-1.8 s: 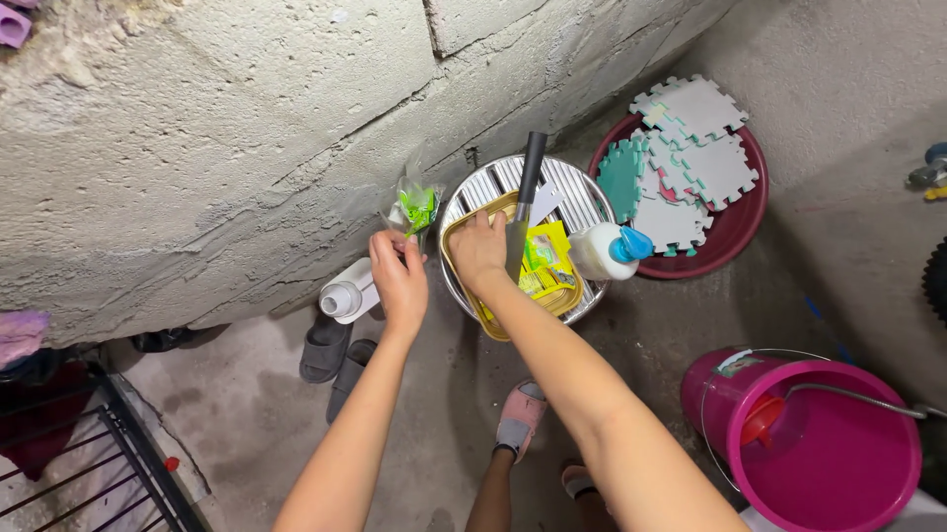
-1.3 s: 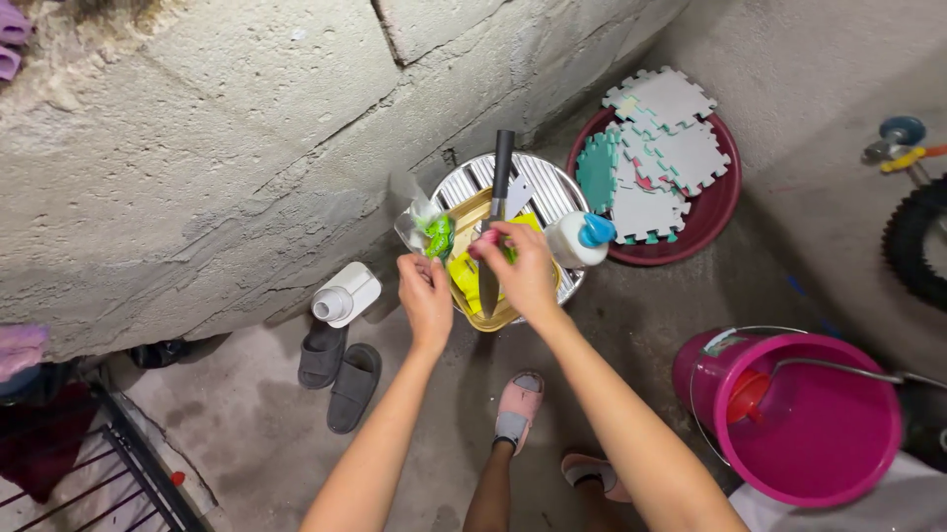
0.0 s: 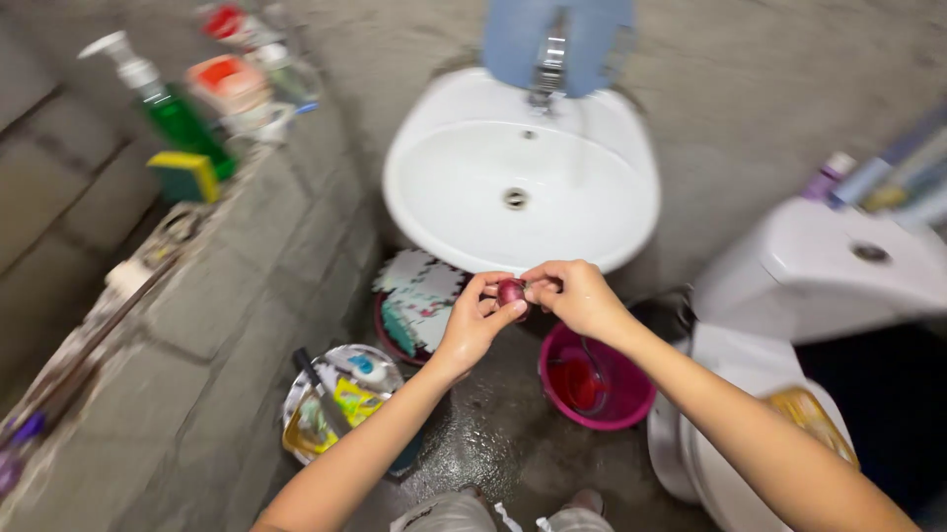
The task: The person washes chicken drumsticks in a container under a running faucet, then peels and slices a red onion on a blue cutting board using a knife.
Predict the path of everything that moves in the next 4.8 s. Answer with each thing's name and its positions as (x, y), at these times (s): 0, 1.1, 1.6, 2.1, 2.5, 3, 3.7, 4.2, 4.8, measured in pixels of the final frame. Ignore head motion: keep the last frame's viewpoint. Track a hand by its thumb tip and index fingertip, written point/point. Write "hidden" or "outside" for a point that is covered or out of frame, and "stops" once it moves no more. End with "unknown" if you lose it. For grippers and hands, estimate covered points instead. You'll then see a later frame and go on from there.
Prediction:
yellow ice cream tub with lid: (806, 424) (779, 411) (779, 415) (768, 412) (770, 419) (808, 366) (588, 188) (493, 210) (489, 244)
blue cutting board: (556, 41) (556, 41) (556, 41) (556, 41) (556, 41) (556, 41) (556, 41) (556, 41) (535, 50)
left hand: (519, 308)/(513, 280) (722, 380)/(709, 351) (711, 381)/(703, 375) (711, 384)/(694, 377) (711, 393)/(697, 384) (721, 340)/(704, 335) (512, 194)/(494, 198) (454, 217)/(435, 223) (511, 167)/(501, 169)
right hand: (533, 295)/(526, 285) (764, 444)/(771, 464) (781, 453)/(785, 463) (775, 446)/(782, 456) (779, 451)/(786, 463) (832, 386)/(828, 393) (627, 183)/(609, 193) (527, 213)/(541, 227) (596, 71)/(597, 81)

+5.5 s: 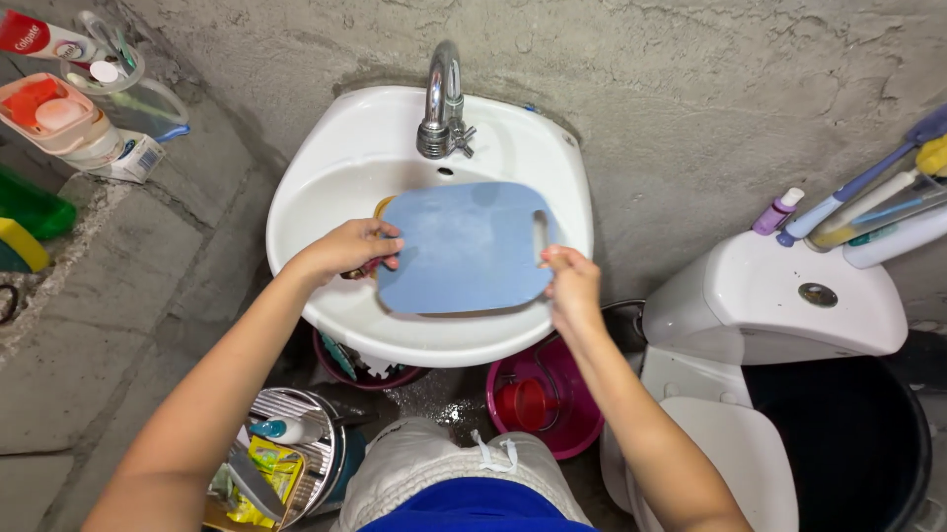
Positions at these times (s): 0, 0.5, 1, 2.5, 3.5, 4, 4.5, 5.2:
blue cutting board: (468, 248) (434, 252) (449, 242) stops
black-handled kitchen knife: hidden hidden hidden (229, 428) (222, 437) (446, 251) (497, 282) (457, 281)
left hand: (401, 246)/(398, 235) (373, 252)/(351, 214) (409, 253)/(413, 223) (237, 430)/(228, 434) (234, 363)/(192, 332) (356, 212)/(351, 180) (417, 277)/(415, 247) (423, 263)/(420, 241)
right hand: (552, 251)/(545, 251) (507, 262)/(522, 252) (405, 271)/(407, 252) (229, 418)/(223, 416) (230, 352)/(169, 331) (494, 290)/(499, 264) (507, 301)/(508, 295) (453, 286)/(471, 292)

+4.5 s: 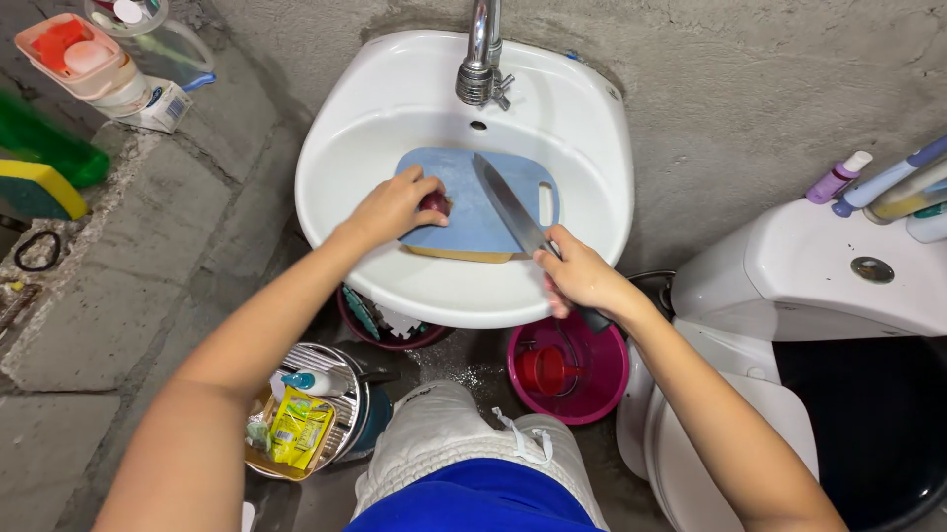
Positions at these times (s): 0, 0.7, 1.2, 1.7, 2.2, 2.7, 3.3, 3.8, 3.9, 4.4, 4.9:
red onion: (435, 202) (447, 201) (448, 205) (447, 198) (441, 201) (444, 185) (452, 201) stops
black-handled kitchen knife: (530, 236) (468, 207) (457, 192) (470, 196) (460, 195) (508, 229) (544, 241) (513, 207) (510, 202) (494, 172) (477, 172)
left hand: (444, 227)/(443, 196) (452, 213)/(449, 189) (453, 213)/(450, 191) (453, 210)/(447, 187) (453, 213)/(444, 189) (458, 194)/(433, 177) (466, 209)/(457, 177) (459, 208)/(462, 182) stops
right hand: (539, 256)/(539, 250) (484, 237)/(502, 245) (473, 235)/(487, 234) (483, 244)/(496, 242) (468, 243)/(481, 239) (524, 258)/(534, 255) (541, 251)/(543, 245) (504, 231)/(511, 226) (501, 231)/(511, 235) (490, 230)/(500, 222) (479, 225)/(487, 225)

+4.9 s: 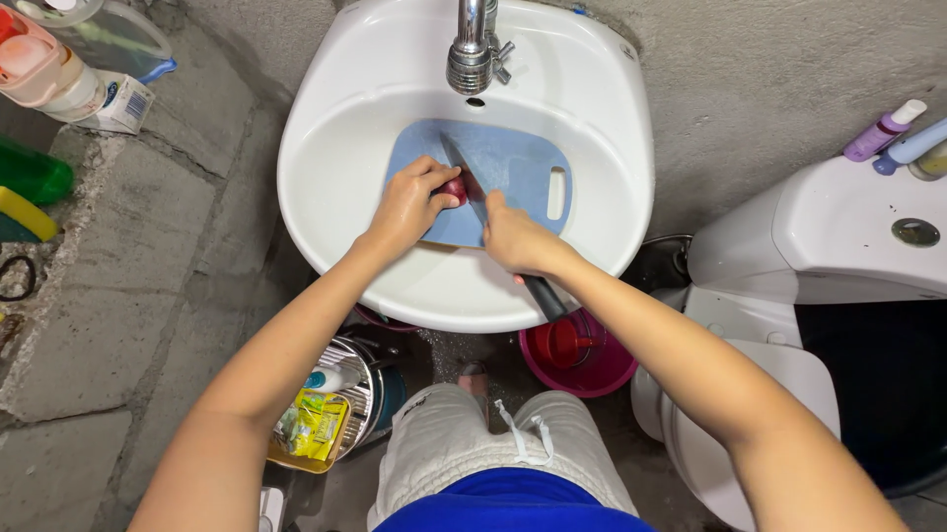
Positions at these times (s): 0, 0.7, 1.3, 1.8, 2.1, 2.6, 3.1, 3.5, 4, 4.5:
red onion: (453, 191) (459, 183) (476, 182) (506, 150) (522, 144) (517, 139) (495, 158) (490, 163) (497, 163) (525, 154)
black-handled kitchen knife: (488, 219) (561, 241) (586, 245) stops
red onion peel: hidden hidden hidden hidden (546, 69) (546, 69) (546, 69) (546, 69) (546, 69) (564, 58)
left hand: (456, 203)/(459, 169) (474, 206)/(464, 169) (479, 207)/(475, 153) (485, 143)/(507, 136) (498, 141)/(516, 130) (507, 143)/(504, 119) (494, 154)/(495, 130) (492, 174)/(490, 130) (497, 168)/(496, 140) (528, 170)/(517, 128)
right hand: (488, 225)/(496, 221) (563, 224)/(575, 196) (498, 179)/(490, 177) (567, 75)/(564, 60) (582, 66)/(581, 53) (536, 157)/(545, 146) (508, 177)/(527, 138) (517, 159)/(519, 146) (525, 178)/(528, 175) (588, 55)/(581, 50)

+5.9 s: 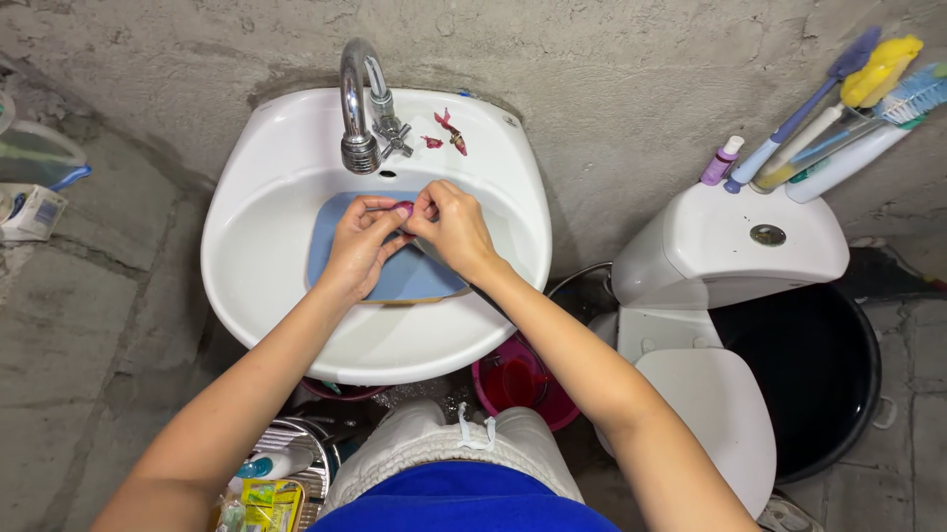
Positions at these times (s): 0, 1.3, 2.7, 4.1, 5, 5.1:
red onion: (402, 211) (398, 197) (401, 191) (407, 231) (359, 224) (373, 219)
left hand: (398, 212)/(391, 204) (399, 206)/(385, 177) (376, 180)/(401, 180) (406, 228)/(416, 201) (377, 247)/(382, 227) (390, 240)/(396, 220)
right hand: (407, 217)/(426, 212) (413, 189)/(417, 190) (409, 204)/(408, 178) (437, 175)/(444, 171) (437, 207)/(440, 214) (436, 237)/(449, 233)

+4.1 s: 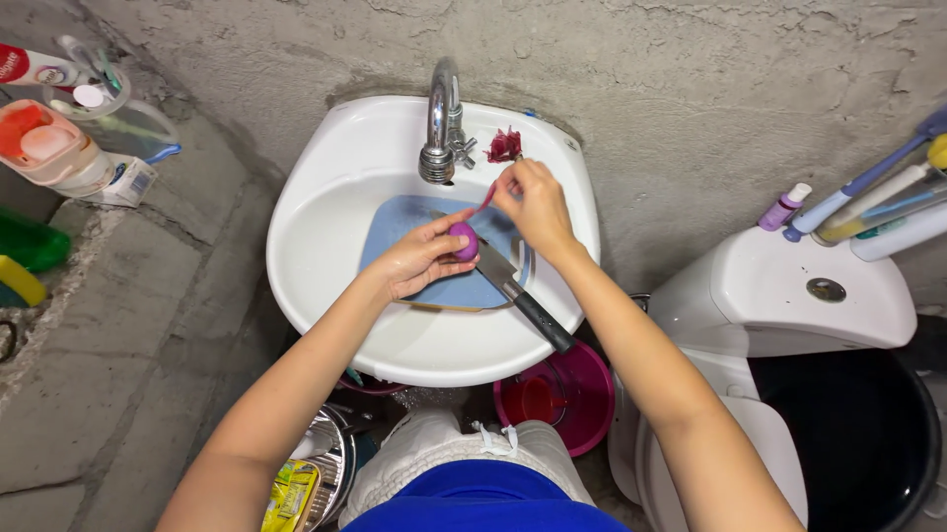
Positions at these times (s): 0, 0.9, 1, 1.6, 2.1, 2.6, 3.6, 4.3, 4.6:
red onion: (462, 241) (414, 228) (428, 226) hidden hidden (420, 252) (419, 243) stops
black-handled kitchen knife: (511, 288) (511, 288) (511, 288) (511, 288) (511, 288) (499, 277) (475, 280) (461, 271) (483, 291)
left hand: (463, 239)/(472, 213) (428, 253)/(435, 233) (442, 247)/(450, 229) (488, 201)/(493, 190) (488, 198)/(491, 189) (426, 245)/(424, 234) (421, 253)/(423, 236) stops
right hand: (500, 191)/(506, 187) (491, 221)/(493, 228) (486, 249)/(498, 247) (526, 128)/(527, 134) (520, 124)/(522, 136) (495, 320)/(507, 268) (479, 286)/(488, 286) (462, 279)/(471, 276) (488, 293)/(496, 293)

